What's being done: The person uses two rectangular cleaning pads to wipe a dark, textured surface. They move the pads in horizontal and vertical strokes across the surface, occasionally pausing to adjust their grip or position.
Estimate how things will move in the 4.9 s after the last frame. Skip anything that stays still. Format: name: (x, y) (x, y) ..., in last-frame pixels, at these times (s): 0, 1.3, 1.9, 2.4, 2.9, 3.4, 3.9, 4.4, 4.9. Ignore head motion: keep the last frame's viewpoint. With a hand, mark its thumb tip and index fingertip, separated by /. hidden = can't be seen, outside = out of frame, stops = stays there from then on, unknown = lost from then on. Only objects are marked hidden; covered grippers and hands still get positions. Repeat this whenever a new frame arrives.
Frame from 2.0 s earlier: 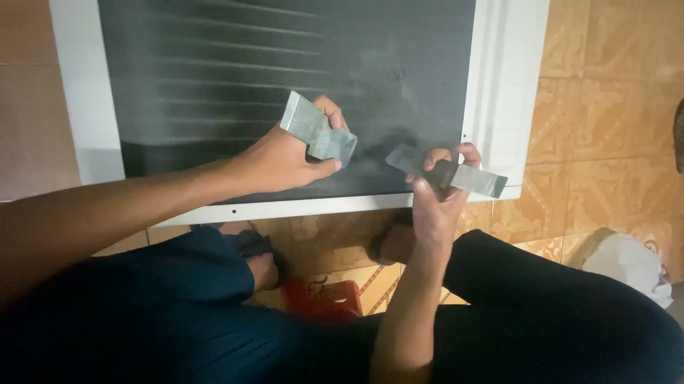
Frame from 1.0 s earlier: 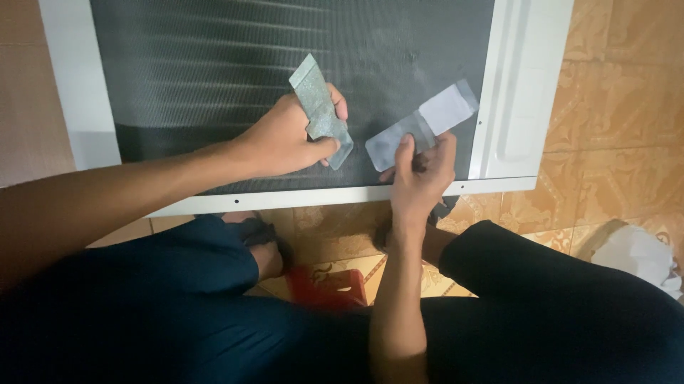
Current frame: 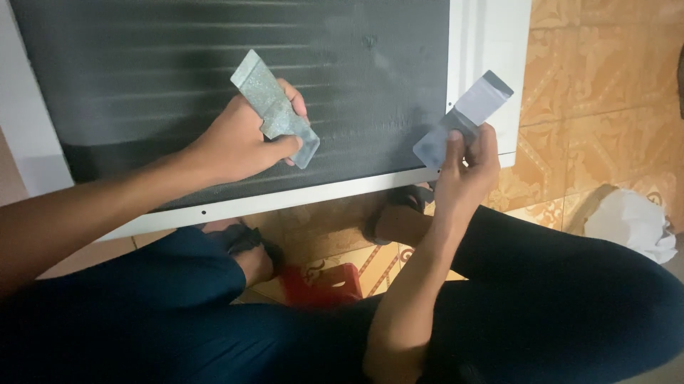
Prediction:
greenish-gray bent metal plate: (276, 109) (274, 107) (275, 106) (277, 111) (276, 111) (277, 111) (277, 110) (277, 104) (162, 11)
bluish-silver bent metal plate: (463, 121) (437, 119) (427, 112) (429, 96) (472, 136) (455, 131) (450, 115) (438, 58) (422, 35)
left hand: (293, 139)/(303, 116) (292, 140)/(302, 115) (292, 142)/(301, 115) (293, 142)/(304, 119) (290, 142)/(303, 118) (290, 140)/(303, 118) (292, 141)/(303, 117) (291, 138)/(302, 112) (199, 18)/outside
right hand: (462, 131)/(462, 123) (415, 161)/(437, 129) (415, 144)/(421, 128) (419, 115)/(420, 128) (446, 126)/(453, 133) (436, 129)/(448, 121) (428, 117)/(431, 99) (421, 85)/(423, 67) (411, 64)/(413, 47)

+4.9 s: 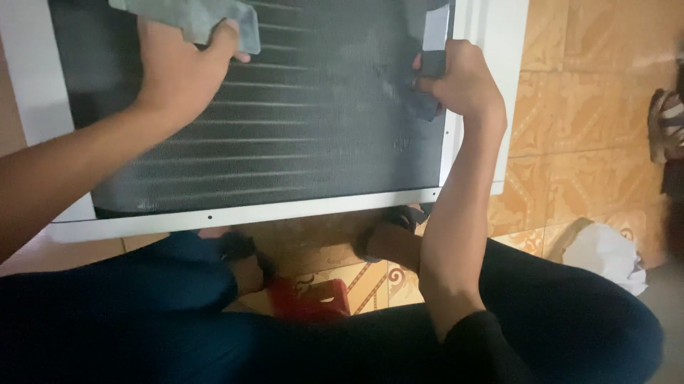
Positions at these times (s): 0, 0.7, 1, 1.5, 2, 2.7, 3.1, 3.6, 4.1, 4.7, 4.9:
greenish-gray bent metal plate: (192, 15) (176, 17) (179, 22) (266, 59) (279, 68) (280, 66) (275, 65) (278, 67) (281, 68) (283, 73) (286, 78)
bluish-silver bent metal plate: (433, 61) (445, 12) outside (409, 51) (383, 62) (394, 57) hidden hidden hidden (489, 174) (397, 90)
left hand: (227, 25)/outside (216, 33)/(205, 2) (220, 38)/(210, 12) (292, 79)/(293, 52) (301, 83)/(302, 67) (301, 81)/(305, 66) (296, 79)/(302, 64) (296, 82)/(300, 65) (298, 84)/(302, 67) (303, 89)/(305, 71) (299, 90)/(306, 77)
right hand: (421, 86)/(424, 71) (430, 15)/(436, 25) outside (369, 59)/(377, 40) (352, 64)/(352, 56) (361, 53)/(368, 52) (431, 66)/(432, 68) (434, 136)/(433, 116) (462, 277)/(463, 246) (467, 129)/(445, 144) (378, 70)/(364, 77)

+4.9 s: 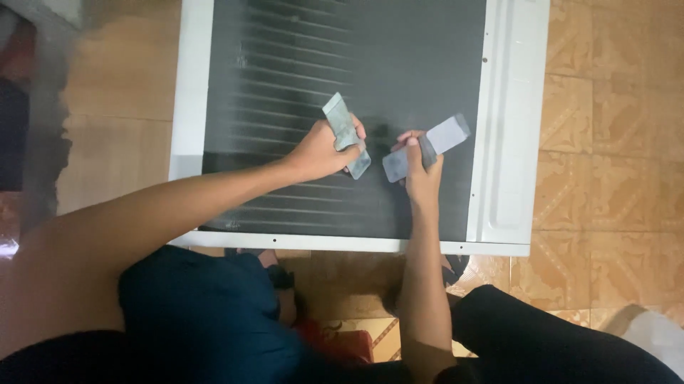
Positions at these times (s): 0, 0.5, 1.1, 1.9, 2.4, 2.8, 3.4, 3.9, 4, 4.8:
greenish-gray bent metal plate: (346, 135) (351, 141) (349, 141) (350, 139) (350, 140) (347, 136) (328, 99) (268, 47) (266, 47) (279, 57)
bluish-silver bent metal plate: (426, 148) (421, 152) (415, 152) (424, 152) (410, 153) (401, 137) (395, 117) (401, 125) (404, 132) (417, 131)
left hand: (355, 144)/(361, 136) (359, 154)/(364, 148) (358, 151)/(362, 145) (359, 152)/(362, 146) (359, 152)/(362, 147) (357, 148)/(361, 141) (339, 115)/(347, 100) (279, 49)/(277, 44) (280, 47)/(277, 45) (284, 45)/(276, 47)
right hand: (413, 134)/(402, 139) (407, 141)/(396, 147) (399, 142)/(389, 148) (418, 142)/(403, 150) (402, 142)/(388, 153) (393, 129)/(383, 141) (386, 121)/(381, 118) (393, 117)/(391, 106) (398, 122)/(398, 107) (423, 121)/(422, 99)

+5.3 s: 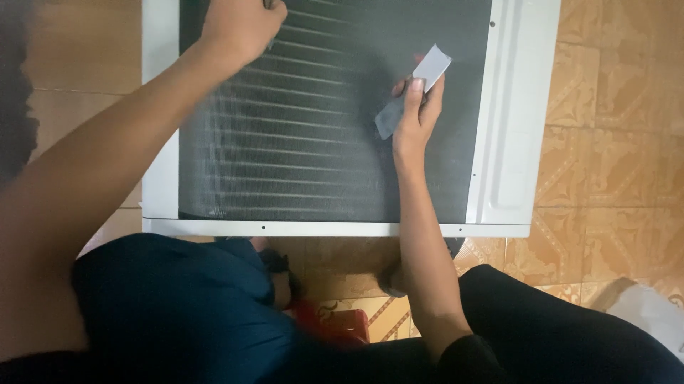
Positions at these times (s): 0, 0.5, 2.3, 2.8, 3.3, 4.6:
greenish-gray bent metal plate: (268, 5) (277, 13) hidden (290, 32) (308, 18) (319, 96)
right hand: (417, 81)/(416, 57) (422, 81)/(417, 57) (413, 80)/(428, 59) (388, 96)/(425, 58) (396, 84)/(395, 72) (386, 88)/(386, 79)

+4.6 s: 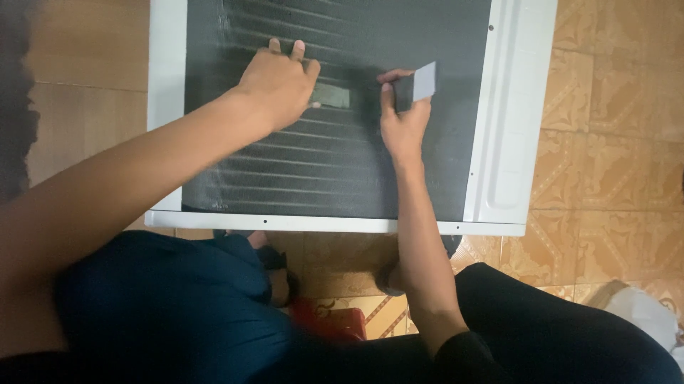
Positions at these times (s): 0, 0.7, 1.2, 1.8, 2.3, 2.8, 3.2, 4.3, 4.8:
greenish-gray bent metal plate: (320, 95) (318, 103) (337, 63) (328, 107) (338, 126) (331, 134) (332, 131) (357, 135) (357, 129)
bluish-silver bent metal plate: (409, 90) (410, 109) (443, 118) (449, 120) (441, 132) (430, 168) (455, 171) (427, 154) (424, 152)
left hand: (308, 97)/(306, 60) (302, 106)/(301, 67) (344, 76)/(344, 78) (343, 126)/(348, 100) (340, 146)/(357, 134) (336, 152)/(346, 144) (337, 150)/(349, 141) (362, 154)/(371, 137) (360, 149)/(371, 138)
right hand: (387, 88)/(387, 79) (392, 87)/(386, 87) (439, 102)/(427, 88) (449, 110)/(430, 103) (437, 114)/(409, 127) (423, 153)/(399, 164) (449, 152)/(430, 163) (418, 142)/(403, 153) (414, 140)/(399, 151)

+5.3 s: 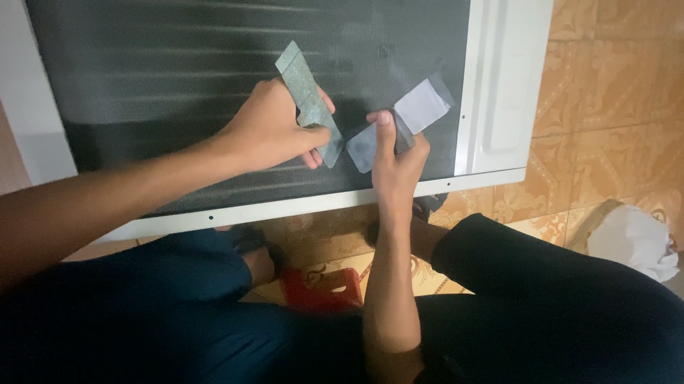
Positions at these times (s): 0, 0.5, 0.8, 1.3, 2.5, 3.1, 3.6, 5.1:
greenish-gray bent metal plate: (311, 105) (311, 102) (288, 74) (283, 71) (286, 74) stops
bluish-silver bent metal plate: (400, 124) (399, 122) (409, 123) (401, 123) (401, 120) (406, 120) (402, 119) (417, 121)
left hand: (321, 129)/(331, 115) (320, 128)/(330, 113) (306, 107)/(316, 80) (301, 100)/(311, 72) (304, 101)/(312, 75) stops
right hand: (387, 109)/(368, 123) (389, 109)/(368, 124) (396, 113)/(376, 124) (385, 116)/(369, 124) (387, 112)/(370, 128) (395, 111)/(374, 127) (392, 112)/(376, 124) (401, 110)/(386, 130)

